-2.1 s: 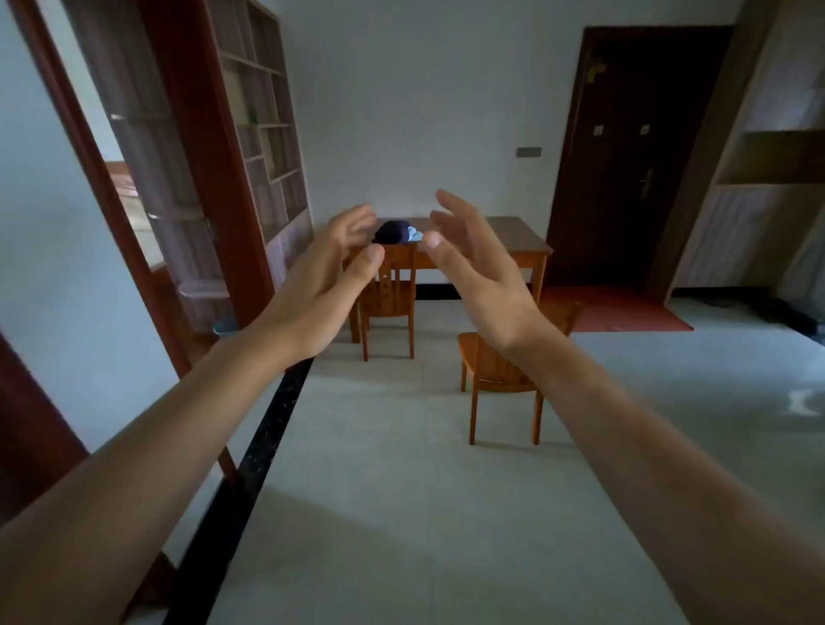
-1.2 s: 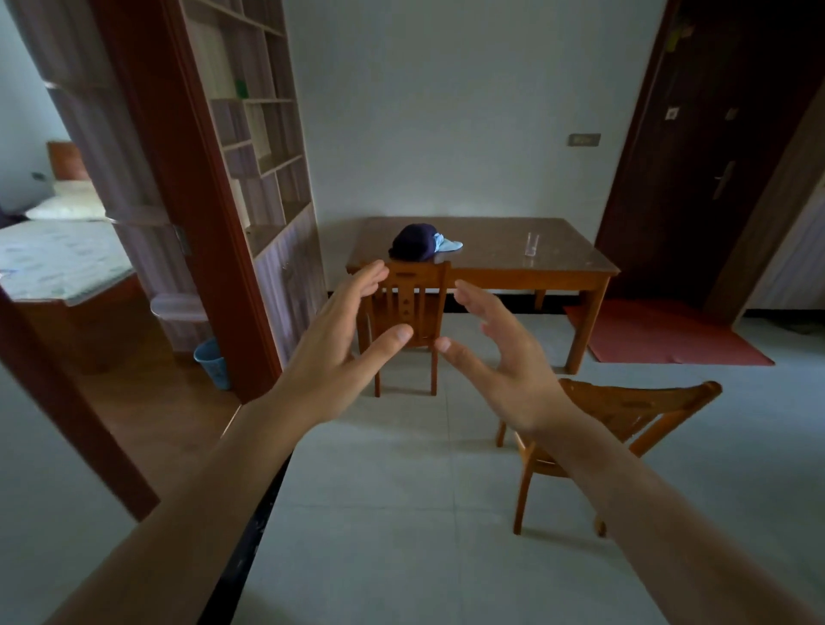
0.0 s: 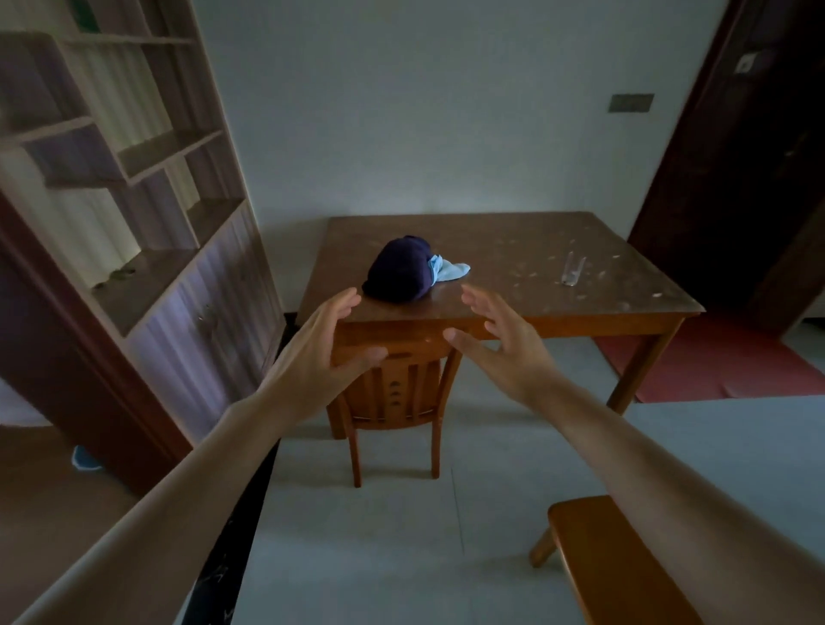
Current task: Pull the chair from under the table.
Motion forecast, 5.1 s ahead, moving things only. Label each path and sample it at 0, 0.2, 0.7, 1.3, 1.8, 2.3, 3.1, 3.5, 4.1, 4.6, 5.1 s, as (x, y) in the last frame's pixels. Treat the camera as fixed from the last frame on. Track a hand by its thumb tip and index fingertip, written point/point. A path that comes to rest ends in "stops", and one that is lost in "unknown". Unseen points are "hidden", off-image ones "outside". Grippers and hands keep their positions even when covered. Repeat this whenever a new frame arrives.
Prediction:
wooden slat-back chair: (396, 397) (396, 397) (396, 397) (396, 392) (398, 389) (397, 379) (406, 379) (412, 393) (410, 408) (413, 441) (428, 490)
left hand: (387, 346)/(354, 284) (387, 308)/(364, 260) (378, 343)/(364, 311) (371, 350)/(372, 356) (369, 344)/(371, 350) (368, 323)/(369, 328) (375, 302)/(377, 297) (378, 305)/(383, 297) (372, 325)/(378, 310) (373, 352)/(381, 340) (385, 400)/(392, 384)
right hand: (447, 328)/(461, 285) (424, 300)/(439, 269) (414, 310)/(427, 292) (427, 351)/(431, 351) (427, 343)/(431, 346) (428, 323)/(431, 321) (434, 297)/(425, 287) (440, 300)/(427, 284) (442, 321)/(436, 310) (449, 347)/(446, 335) (468, 395)/(466, 385)

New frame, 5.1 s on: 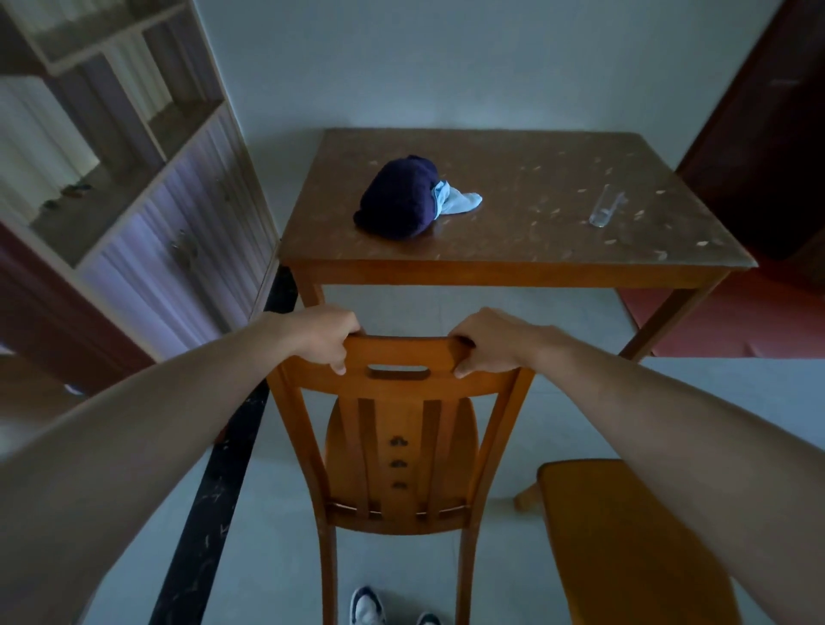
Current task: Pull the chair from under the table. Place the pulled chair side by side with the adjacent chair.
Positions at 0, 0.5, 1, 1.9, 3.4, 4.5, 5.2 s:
wooden slat-back chair: (400, 464) (402, 491) (404, 529) (405, 586) (401, 577) stops
wooden slat-back chair: (632, 554) (632, 554) (632, 554) (632, 554) (632, 554) (632, 554) (688, 621)
left hand: (346, 372)/(359, 350) (340, 437)/(350, 417) (336, 542)/(351, 516) outside outside outside outside
right hand: (449, 373)/(449, 358) (450, 436)/(457, 428) (469, 549)/(475, 552) outside outside outside outside

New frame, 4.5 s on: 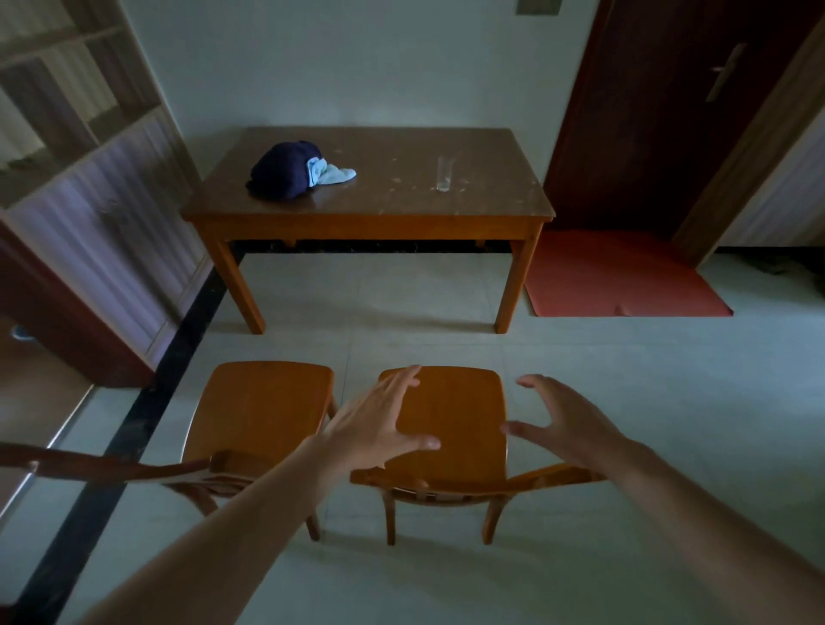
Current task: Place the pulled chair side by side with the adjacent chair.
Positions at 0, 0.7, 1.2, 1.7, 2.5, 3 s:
wooden slat-back chair: (446, 448) (445, 453) (441, 452) (408, 448) (396, 446) (394, 440)
left hand: (444, 445)/(420, 364) (399, 485)/(407, 461) (378, 463)/(386, 465) (330, 463)/(336, 466) (302, 468)/(314, 454) (204, 470)/(194, 463)
right hand: (499, 424)/(518, 378) (528, 494)/(514, 477) (513, 474)/(502, 471) (471, 459)/(466, 464) (434, 466)/(425, 462) (380, 474)/(372, 466)

